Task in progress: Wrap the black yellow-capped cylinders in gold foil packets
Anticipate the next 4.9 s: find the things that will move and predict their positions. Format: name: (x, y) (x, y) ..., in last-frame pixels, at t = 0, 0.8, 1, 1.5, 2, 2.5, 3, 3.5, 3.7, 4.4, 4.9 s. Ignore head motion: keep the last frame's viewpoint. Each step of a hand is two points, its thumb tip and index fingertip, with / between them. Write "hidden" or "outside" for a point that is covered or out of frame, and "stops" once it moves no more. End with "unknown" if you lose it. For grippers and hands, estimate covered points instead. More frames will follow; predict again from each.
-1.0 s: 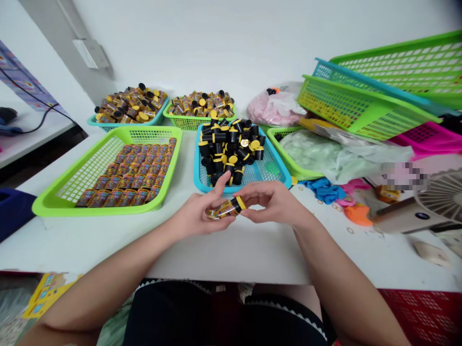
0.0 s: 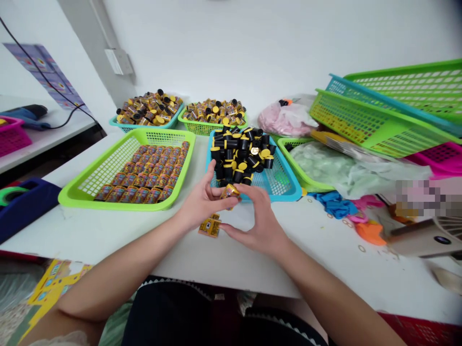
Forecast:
black yellow-capped cylinder: (231, 193) (227, 208) (219, 200) (166, 130) hidden hidden hidden hidden hidden hidden hidden
gold foil packet: (229, 194) (225, 213) (215, 206) hidden hidden hidden hidden hidden hidden hidden hidden
black yellow-capped cylinder: hidden hidden hidden (248, 182) (277, 167) (270, 170) (269, 171) (256, 173) (257, 183) (255, 194) (248, 197)
gold foil packet: hidden hidden hidden hidden hidden hidden (202, 222) (236, 194) (233, 200) (239, 202) (231, 201)
stack of gold foil packets: (210, 227) (210, 227) (210, 227) (210, 227) (210, 227) (206, 234) (203, 218) (206, 225) stops
left hand: (238, 201)/(212, 163) (241, 222)/(229, 170) (227, 207)/(220, 179) (176, 138)/(170, 132) (184, 138)/(179, 136) (206, 280)/(215, 253) (190, 238)/(206, 231) (246, 197)/(243, 188) (237, 196)/(237, 178) (238, 197)/(243, 194) (244, 209)/(240, 185)
right hand: (225, 219)/(235, 189) (226, 221)/(220, 212) (231, 208)/(238, 183) (246, 190)/(245, 183) (271, 168)/(276, 162) (267, 173)/(267, 164) (266, 173)/(265, 165) (258, 181)/(262, 167) (264, 182)/(260, 176) (262, 187)/(257, 187) (250, 205)/(250, 190)

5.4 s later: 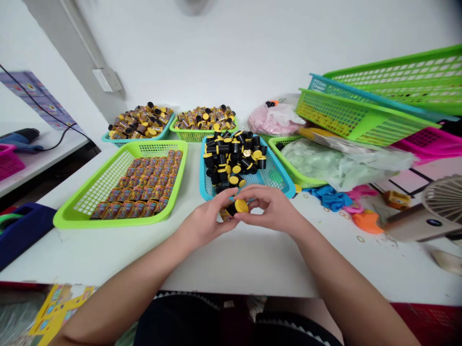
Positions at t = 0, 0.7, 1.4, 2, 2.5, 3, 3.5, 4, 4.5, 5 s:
black yellow-capped cylinder: (237, 208) (230, 204) (221, 210) (171, 164) hidden hidden hidden hidden hidden hidden
gold foil packet: (227, 214) (224, 207) (221, 213) (167, 167) hidden hidden hidden hidden hidden hidden
black yellow-capped cylinder: hidden hidden hidden (241, 175) (254, 171) (263, 175) (255, 181) (254, 182) (257, 183) (246, 203)
gold foil packet: hidden hidden hidden hidden hidden hidden (204, 272) (208, 237) (235, 201) (233, 212)
stack of gold foil packets: (203, 233) (203, 233) (203, 233) (203, 233) (203, 233) (206, 217) (207, 264) (209, 232) (209, 238) (209, 238)
left hand: (237, 219)/(234, 190) (237, 214)/(225, 175) (238, 220)/(224, 184) (183, 172)/(175, 166) (170, 148)/(163, 149) (205, 233)/(210, 217) (179, 309)/(217, 277) (199, 248)/(211, 243) (247, 211)/(245, 196) (231, 217)/(216, 175)
right hand: (237, 216)/(234, 202) (231, 211)/(232, 194) (221, 225)/(216, 207) (237, 182)/(235, 172) (256, 175)/(253, 167) (264, 181)/(261, 171) (257, 187)/(252, 178) (257, 189)/(251, 178) (261, 187)/(262, 174) (251, 201)/(244, 191)

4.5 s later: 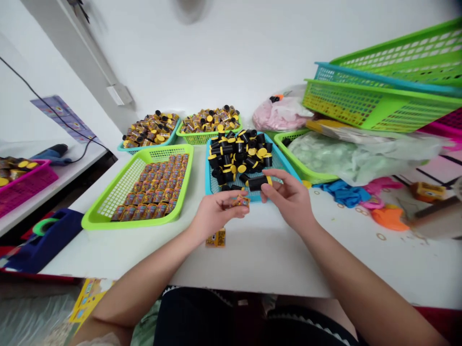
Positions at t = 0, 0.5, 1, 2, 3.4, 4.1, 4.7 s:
black yellow-capped cylinder: (259, 182) (249, 202) (241, 207) (238, 205) (162, 159) hidden hidden
gold foil packet: (239, 201) (238, 211) (234, 213) (235, 211) (161, 162) hidden hidden
black yellow-capped cylinder: hidden hidden hidden hidden (232, 190) (262, 165) (260, 180)
stack of gold foil packets: (216, 237) (216, 237) (216, 237) (216, 237) (216, 237) (216, 237) (220, 256)
left hand: (250, 210)/(249, 195) (236, 216)/(220, 176) (245, 218)/(212, 173) (246, 221)/(211, 174) (171, 164)/(169, 160) (176, 151)/(172, 148) (201, 305)/(223, 279)
right hand: (263, 186)/(264, 173) (254, 200)/(247, 191) (243, 213)/(236, 197) (239, 218)/(236, 200) (234, 193)/(234, 190) (261, 169)/(260, 159) (260, 188)/(260, 176)

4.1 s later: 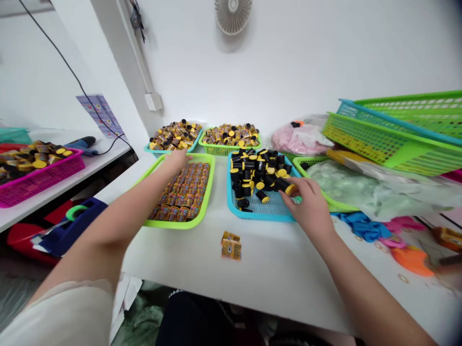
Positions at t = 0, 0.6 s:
black yellow-capped cylinder: (286, 186) (283, 201)
stack of gold foil packets: (231, 245) (235, 270)
left hand: (202, 161)/(198, 157) (213, 319)/(237, 296)
right hand: (284, 190)/(283, 181) (282, 208)/(284, 197)

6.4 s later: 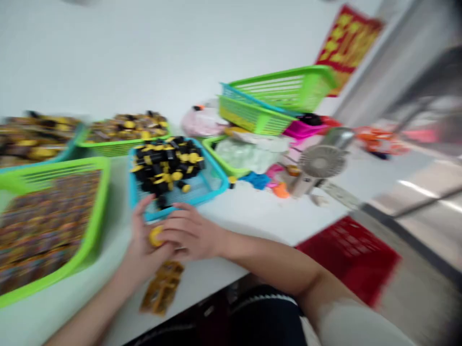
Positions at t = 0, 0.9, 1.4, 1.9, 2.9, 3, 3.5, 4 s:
black yellow-capped cylinder: (157, 236) (130, 235) outside hidden hidden hidden hidden hidden
black yellow-capped cylinder: hidden hidden hidden (172, 199) (185, 178) (185, 179) (177, 203) (173, 208)
gold foil packet: hidden hidden hidden hidden (153, 284) (154, 251) (169, 219) (167, 219)
left hand: (187, 228)/(175, 198) (144, 237)/(123, 220) (29, 168)/(5, 166) (39, 171)/(38, 165) (140, 285)/(158, 284) (158, 252)/(158, 249) (165, 222)/(176, 215) (161, 219)/(165, 197)
right hand: (156, 257)/(147, 238) (167, 223)/(160, 203) unknown

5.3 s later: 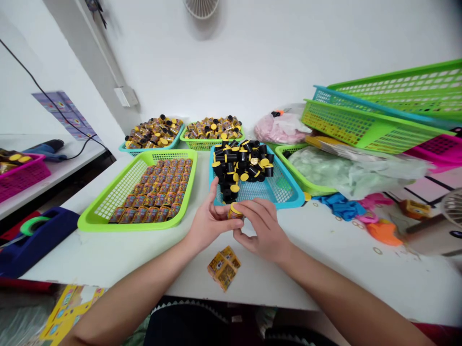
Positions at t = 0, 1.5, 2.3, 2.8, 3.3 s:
left hand: (243, 223)/(212, 179) (163, 155)/(159, 152) (110, 229)/(94, 223) (110, 226)/(99, 216) (113, 228)/(96, 218)
right hand: (238, 223)/(233, 207) (240, 214)/(232, 207) (241, 257)/(235, 228) (236, 261)/(231, 237) (251, 302)/(242, 251)

